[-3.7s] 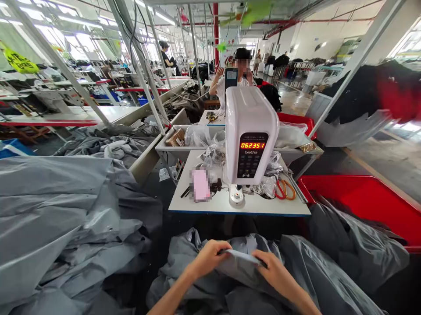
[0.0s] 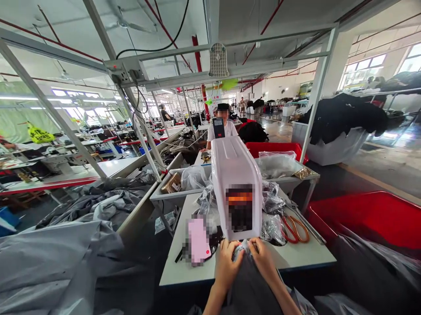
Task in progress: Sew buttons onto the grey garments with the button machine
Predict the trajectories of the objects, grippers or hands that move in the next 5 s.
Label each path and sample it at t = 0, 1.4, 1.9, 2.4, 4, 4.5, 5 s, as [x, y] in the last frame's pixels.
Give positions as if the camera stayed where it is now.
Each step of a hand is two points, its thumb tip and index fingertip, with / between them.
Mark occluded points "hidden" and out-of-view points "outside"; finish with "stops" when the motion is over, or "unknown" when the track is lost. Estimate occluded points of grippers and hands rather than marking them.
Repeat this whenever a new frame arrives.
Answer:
grey garment: [247, 290] outside outside outside [255, 269] [256, 289] [258, 314]
right hand: [249, 242]/[248, 245] [284, 212]/[284, 212] [279, 215]/[283, 212] [283, 216]/[284, 207] unknown

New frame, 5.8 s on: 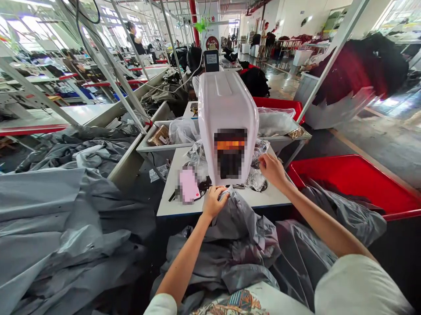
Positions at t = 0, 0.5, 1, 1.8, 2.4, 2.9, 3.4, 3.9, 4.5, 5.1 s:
grey garment: [230, 245] [226, 250] [227, 246] [221, 244] [223, 243] [221, 239] [220, 249] [215, 245] stops
right hand: [262, 163]/[259, 161] [260, 183]/[258, 184] [260, 181]/[257, 181] [253, 184]/[252, 183] [260, 181]/[259, 182] [258, 188]/[257, 186] [230, 190]/[227, 191] stops

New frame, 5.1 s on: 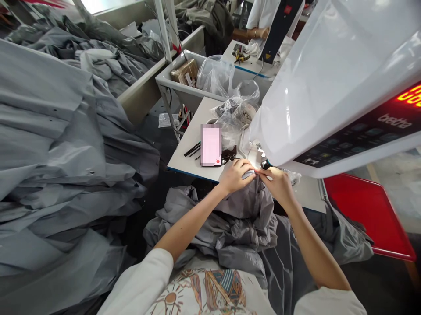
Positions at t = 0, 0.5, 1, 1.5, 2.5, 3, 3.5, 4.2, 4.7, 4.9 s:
grey garment: [224, 223] [224, 225] [225, 226] [226, 225] [232, 227] [231, 229] [231, 226] [227, 225] stops
right hand: [260, 172]/[255, 172] [262, 185]/[254, 172] [259, 171]/[258, 173] [258, 173]/[256, 172] [284, 171]/[279, 171] [277, 169]/[273, 169] unknown

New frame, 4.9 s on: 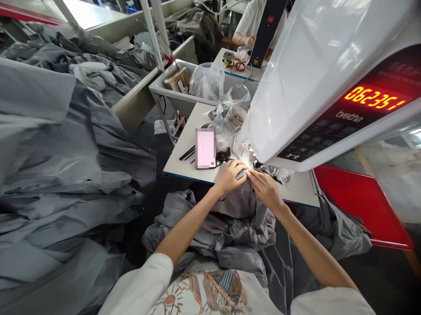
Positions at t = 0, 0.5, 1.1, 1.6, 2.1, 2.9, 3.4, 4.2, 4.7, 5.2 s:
grey garment: [224, 223] [225, 228] [225, 239] [227, 239] [229, 241] [234, 235] [237, 232] [248, 240] [249, 243] [252, 244]
left hand: [245, 175]/[249, 170] [247, 175]/[249, 171] [248, 176]/[249, 171] [248, 176]/[248, 171] [247, 176]/[248, 171] [247, 180]/[241, 170] [247, 180]/[240, 184] [253, 199]/[242, 206] [258, 215]/[249, 214] [247, 238]/[249, 246]
right hand: [254, 181]/[245, 173] [258, 183]/[249, 174] [257, 171]/[255, 174] [258, 172]/[255, 173] [258, 172]/[254, 173] [265, 172]/[257, 173] [266, 178]/[257, 180] [269, 207]/[263, 213] [266, 216]/[263, 217] [277, 239]/[278, 252]

